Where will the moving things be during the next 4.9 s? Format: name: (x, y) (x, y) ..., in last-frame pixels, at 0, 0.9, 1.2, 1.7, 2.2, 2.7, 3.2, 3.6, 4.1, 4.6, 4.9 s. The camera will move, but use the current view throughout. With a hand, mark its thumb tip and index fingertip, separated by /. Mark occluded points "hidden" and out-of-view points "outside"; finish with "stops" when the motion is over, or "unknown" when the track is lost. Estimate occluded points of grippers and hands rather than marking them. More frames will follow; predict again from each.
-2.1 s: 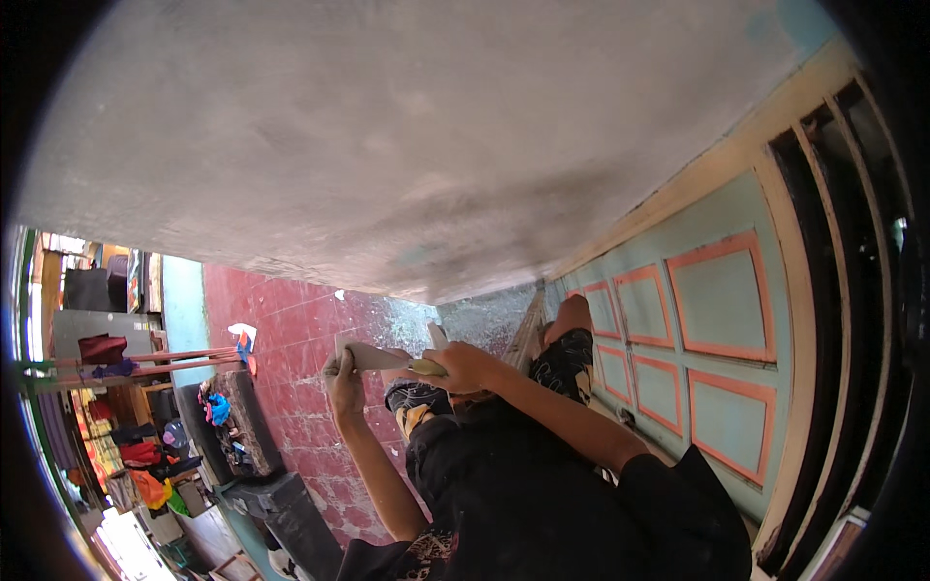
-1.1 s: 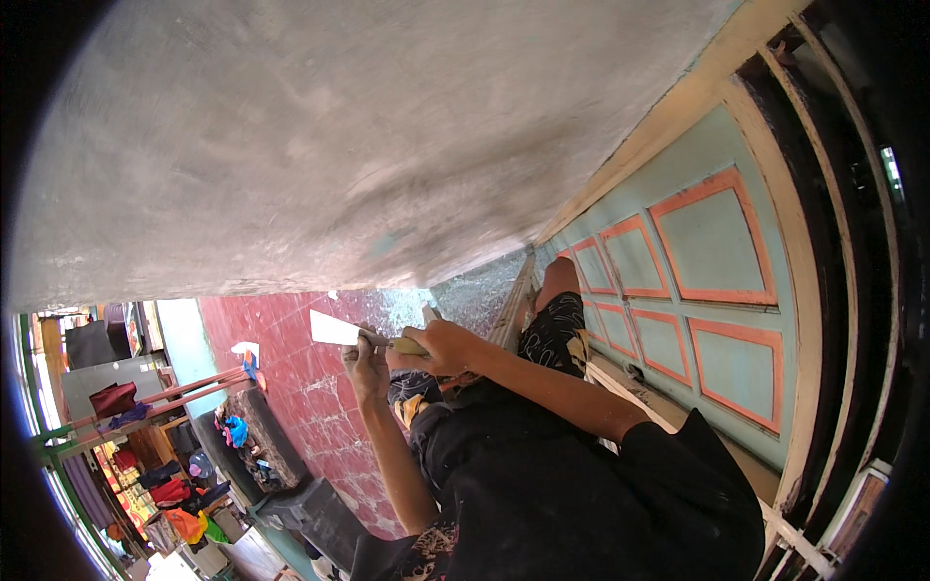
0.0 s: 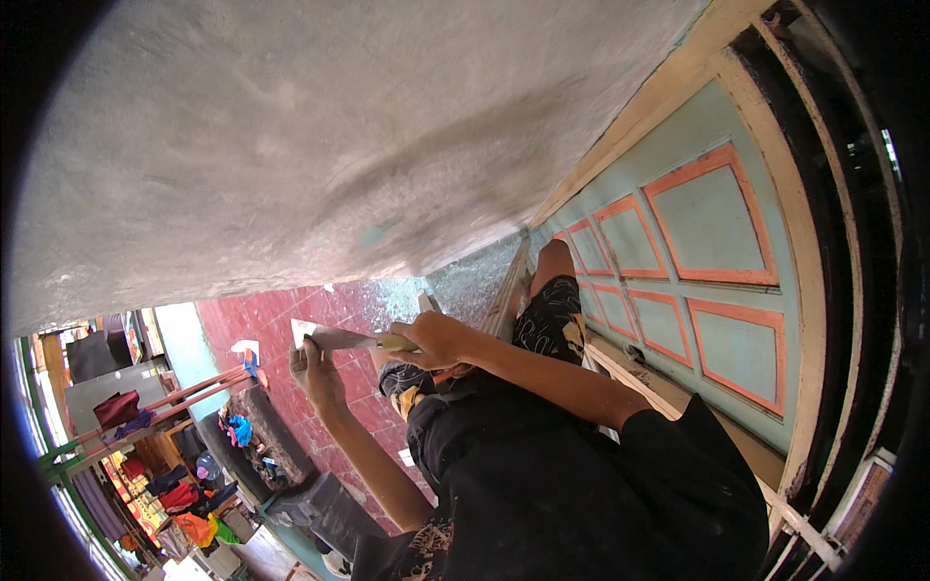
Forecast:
metal paint scraper with yellow-green handle: (359, 341) (401, 253) (491, 181) (569, 100) (662, 28) outside outside outside outside outside (711, 5)
left hand: (305, 341)/(305, 338) (398, 262)/(394, 257) (491, 179)/(482, 173) (580, 91)/(567, 85) (676, 26)/(651, 16) outside outside outside outside outside outside
right hand: (400, 360)/(397, 339) (402, 306)/(410, 295) (503, 235)/(501, 194) (573, 138)/(564, 109) (671, 71)/(655, 39) (710, 30)/(687, 2) (726, 17)/outside (728, 28)/(705, 0) (727, 27)/(706, 10) (732, 22)/(715, 6) (741, 35)/(733, 37)

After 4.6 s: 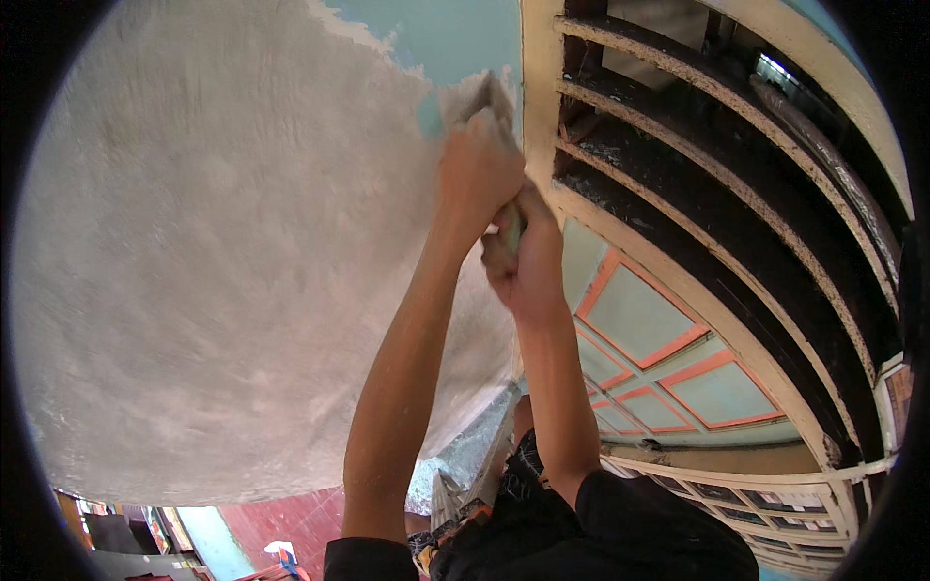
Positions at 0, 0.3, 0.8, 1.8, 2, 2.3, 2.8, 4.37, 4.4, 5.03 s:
metal paint scraper with yellow-green handle: (500, 157) (505, 175) (501, 193) (503, 212) (507, 204) (508, 218) (506, 213) (506, 215) (506, 217) (521, 193)
left hand: (504, 129)/(492, 140) (508, 142)/(495, 155) (499, 175)/(487, 185) (502, 201)/(494, 200) (510, 190)/(496, 190) (506, 204)/(498, 202) (506, 198)/(496, 199) (505, 203)/(498, 205) (506, 203)/(499, 205) (523, 180)/(512, 179)
right hand: (523, 179)/(503, 180) (530, 191)/(516, 208) (522, 217)/(502, 216) (525, 233)/(512, 244) (529, 225)/(515, 234) (530, 238)/(508, 237) (529, 230)/(523, 252) (524, 238)/(517, 260) (525, 238)/(518, 261) (540, 212)/(528, 225)

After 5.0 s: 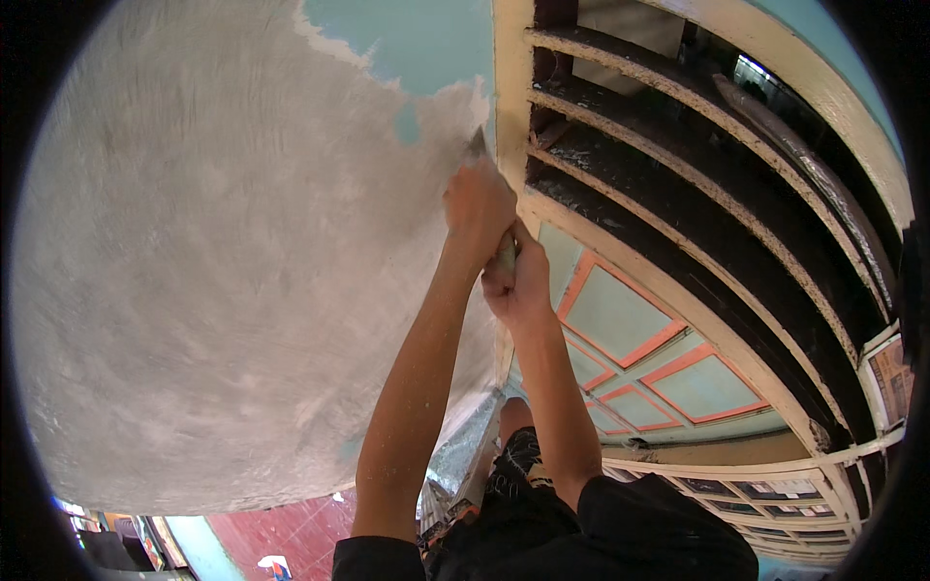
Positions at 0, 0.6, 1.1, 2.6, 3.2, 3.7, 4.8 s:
metal paint scraper with yellow-green handle: (493, 200) (485, 207) (475, 202) (494, 161) (508, 225) (505, 160) (528, 188)
left hand: (495, 187)/(485, 187) (483, 199)/(475, 196) (473, 194)/(466, 191) (499, 142)/(485, 138) (417, 424)/(409, 408) (354, 534)/(347, 528) (371, 528)/(363, 519)
right hand: (512, 218)/(500, 231) (507, 226)/(490, 236) (495, 221)/(486, 238) (511, 176)/(499, 184) (507, 260)/(513, 229) (514, 189)/(506, 171) (555, 199)/(552, 207)

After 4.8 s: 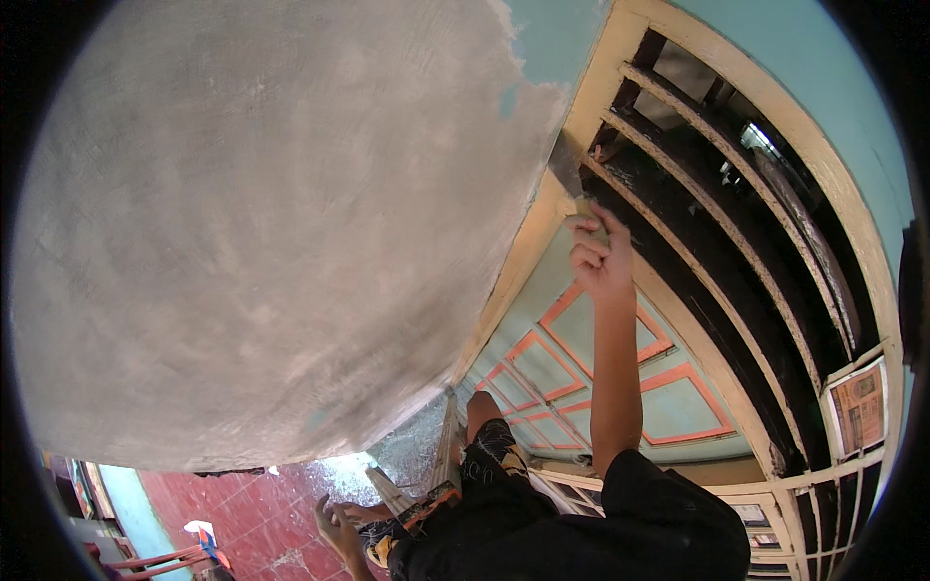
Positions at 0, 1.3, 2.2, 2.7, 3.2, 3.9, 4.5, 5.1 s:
metal paint scraper with yellow-green handle: (575, 189) (607, 151) (591, 184) (534, 177) (530, 174) (540, 144) (516, 158) (513, 151)
left hand: (333, 504)/(324, 494) (340, 509)/(332, 499) (340, 503)/(329, 491) (341, 498)/(332, 487) (347, 487)/(338, 475) stops
right hand: (596, 204)/(593, 210) (619, 167)/(618, 145) (601, 218)/(598, 195) (529, 221)/(533, 190) (528, 230)/(534, 196) (526, 187)/(534, 162) (509, 211)/(518, 179) (501, 205)/(511, 171)

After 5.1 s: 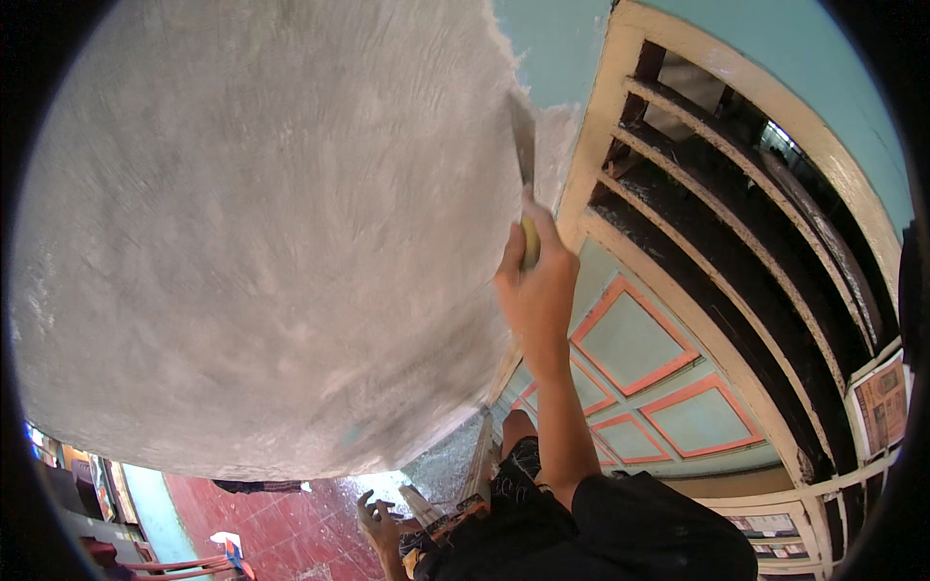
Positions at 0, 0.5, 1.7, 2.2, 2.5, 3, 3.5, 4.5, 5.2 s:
metal paint scraper with yellow-green handle: (527, 177) (532, 160) (540, 197) (533, 204) (531, 207) (561, 168) (546, 196) (533, 190) (507, 176)
right hand: (519, 229)/(527, 197) (524, 215)/(533, 178) (536, 250)/(538, 216) (534, 243)/(544, 202) (528, 248)/(542, 208) (544, 214)/(559, 179) (536, 244)/(548, 205) (524, 236)/(535, 198) (502, 243)/(514, 184)

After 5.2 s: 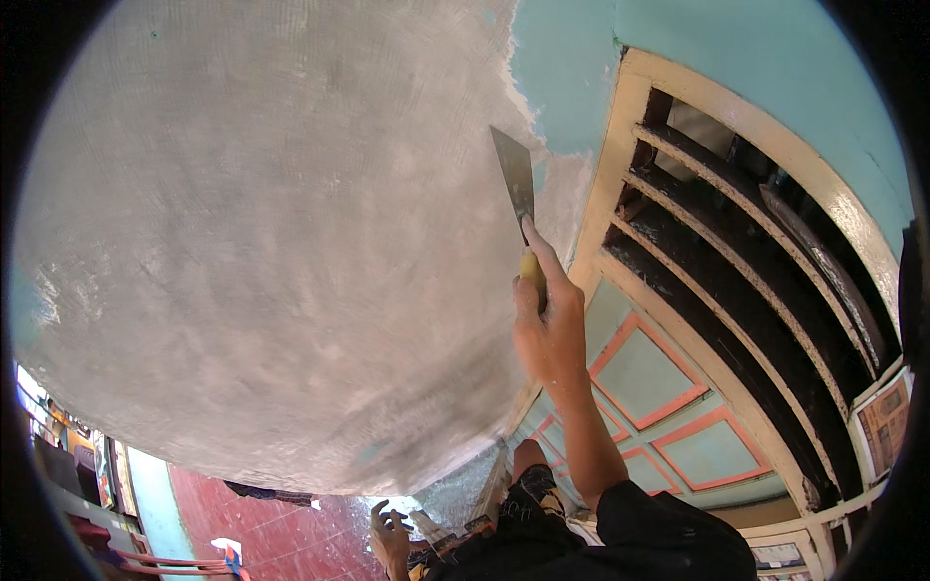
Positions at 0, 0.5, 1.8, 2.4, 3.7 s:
metal paint scraper with yellow-green handle: (525, 221) (480, 233) (484, 174) (474, 209) (493, 197)
left hand: (395, 513)/(389, 504) (418, 265)/(444, 212) (457, 145)/(488, 129) (446, 187)/(481, 161) (454, 194)/(483, 172)
right hand: (519, 280)/(531, 228) (464, 273)/(480, 210) (495, 188)/(456, 203) (482, 239)/(446, 250) (505, 203)/(484, 189)

